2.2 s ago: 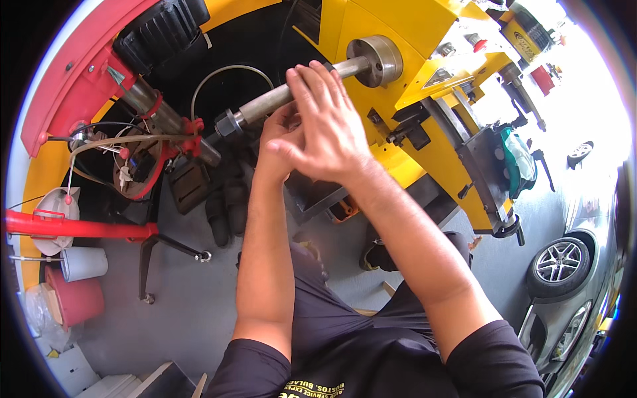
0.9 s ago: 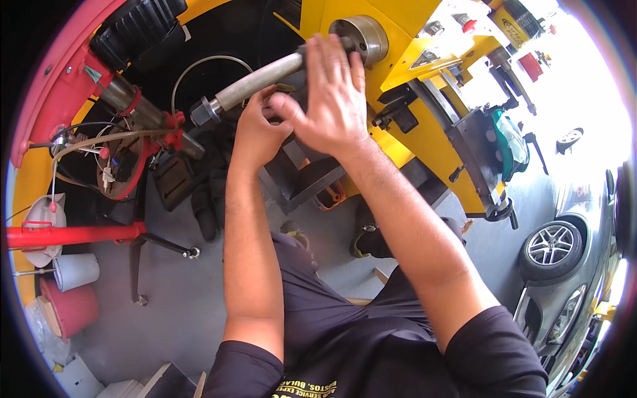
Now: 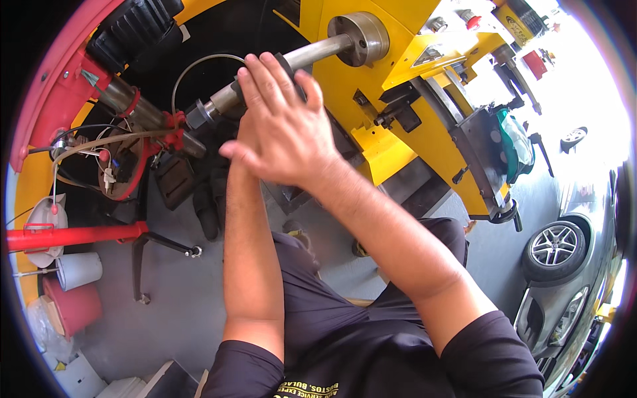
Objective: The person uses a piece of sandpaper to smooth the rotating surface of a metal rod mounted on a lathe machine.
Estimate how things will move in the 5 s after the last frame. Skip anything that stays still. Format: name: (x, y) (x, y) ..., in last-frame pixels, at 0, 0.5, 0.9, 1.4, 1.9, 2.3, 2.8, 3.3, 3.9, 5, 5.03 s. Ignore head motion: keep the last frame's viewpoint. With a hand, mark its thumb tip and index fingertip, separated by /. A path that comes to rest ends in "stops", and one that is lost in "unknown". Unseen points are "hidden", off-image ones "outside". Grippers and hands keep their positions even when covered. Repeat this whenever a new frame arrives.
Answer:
dark sandpaper piece: (279, 66) (326, 53) (317, 53) (325, 55) (330, 144) (319, 110) (316, 72) (298, 81) (316, 77) (364, 51) (362, 50)
left hand: (296, 113)/(290, 88) (304, 154)/(299, 135) (304, 153)/(304, 129) (286, 163)/(291, 149) (320, 128)/(320, 113) (309, 97)/(310, 92) (294, 78)/(298, 55) (290, 88)/(269, 70) (307, 91)/(289, 86) (416, 79)/(352, 56) (412, 76)/(349, 56)
right hand: (228, 148)/(248, 74) (319, 85)/(331, 34) (327, 80)/(324, 32) (337, 89)/(325, 57) (349, 132)/(346, 124) (372, 139)/(368, 130) (367, 166)/(363, 157) (359, 200)/(355, 192) (336, 206)/(333, 199) (380, 188)/(380, 180) (383, 186)/(383, 178)

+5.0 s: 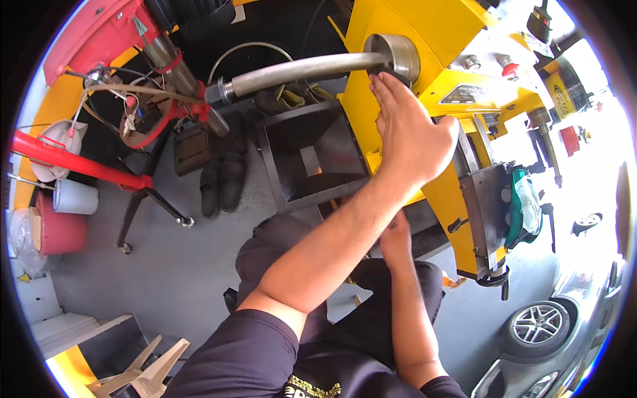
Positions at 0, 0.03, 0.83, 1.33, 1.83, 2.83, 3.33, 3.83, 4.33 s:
dark sandpaper piece: (390, 74) (389, 72) (390, 83) (399, 75) (415, 70) (421, 57) (414, 62) (417, 69) (416, 69)
left hand: (435, 113)/(378, 77) (432, 110)/(375, 75) (426, 126)/(375, 82) (411, 117)/(399, 82) (427, 124)/(403, 75) (422, 124)/(405, 68) (419, 130)/(402, 68) (423, 135)/(403, 71) (429, 136)/(405, 73)
right hand: (374, 215)/(376, 207) (377, 213)/(379, 205) (396, 90)/(412, 87) (401, 75)/(416, 58) (417, 67)/(420, 49) (420, 57)/(415, 53) (415, 60)/(406, 57) (417, 62)/(410, 60) (417, 64)/(411, 61)

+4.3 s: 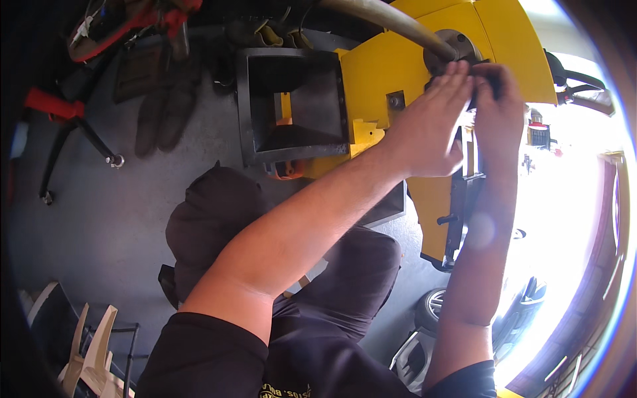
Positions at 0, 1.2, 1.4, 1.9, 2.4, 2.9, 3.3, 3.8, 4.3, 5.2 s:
dark sandpaper piece: (476, 82) (464, 79) (468, 77) (458, 76) (455, 74) (455, 77) (469, 79) (464, 81) (430, 117) (470, 79)
left hand: (455, 138)/(468, 80) (460, 141)/(462, 80) (460, 136)/(463, 79) (454, 132)/(455, 77) (452, 132)/(456, 78) (448, 133)/(451, 76) (452, 136)/(460, 80) (445, 132)/(456, 80) (427, 158)/(430, 108) (447, 101)/(459, 82)
right hand: (478, 77)/(471, 70) (485, 87)/(473, 76) (486, 85)/(473, 76) (478, 83)/(464, 75) (478, 85)/(464, 77) (477, 86)/(466, 79) (485, 93)/(475, 84) (483, 89)/(475, 81) (440, 121)/(439, 115) outside/(439, 12)

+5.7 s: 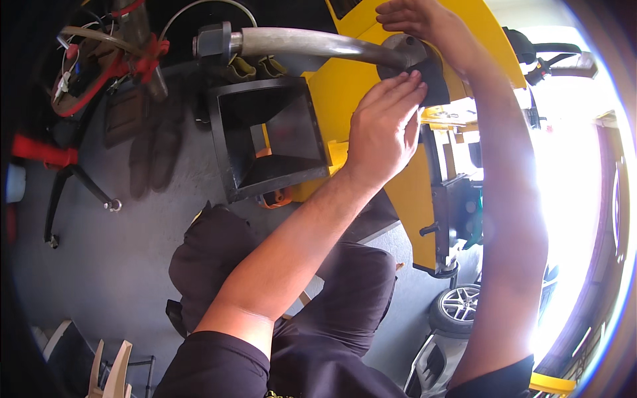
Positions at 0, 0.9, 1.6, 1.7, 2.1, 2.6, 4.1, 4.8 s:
dark sandpaper piece: (431, 82) (420, 84) hidden hidden hidden (389, 80) (389, 76) (387, 74)
left hand: (409, 108)/(418, 90) (399, 104)/(409, 88) (384, 105)/(390, 95) (382, 105)/(387, 93) (389, 106)/(398, 98) (378, 109)/(384, 98) (377, 99)/(379, 81) (386, 99)/(388, 85)
right hand: outside/(390, 13) (458, 55)/(447, 21) (390, 57)/(403, 33) (390, 55)/(404, 33) (385, 48)/(406, 37) (415, 35)/(414, 30) (435, 107)/(432, 67) (433, 99)/(427, 68)

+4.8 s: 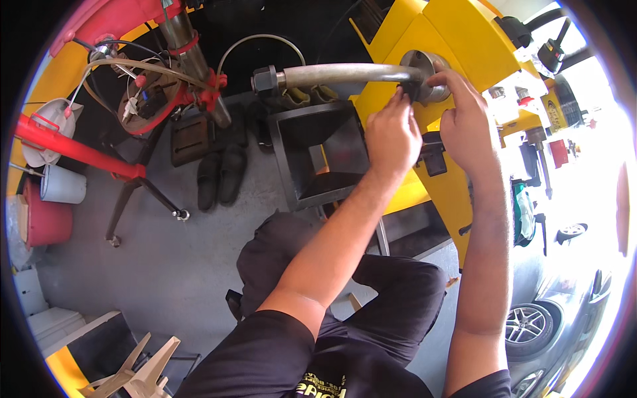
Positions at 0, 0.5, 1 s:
dark sandpaper piece: (410, 90) (425, 92) (449, 91)
left hand: (414, 111)/(413, 99) (422, 112)/(423, 97) (439, 120)/(445, 105)

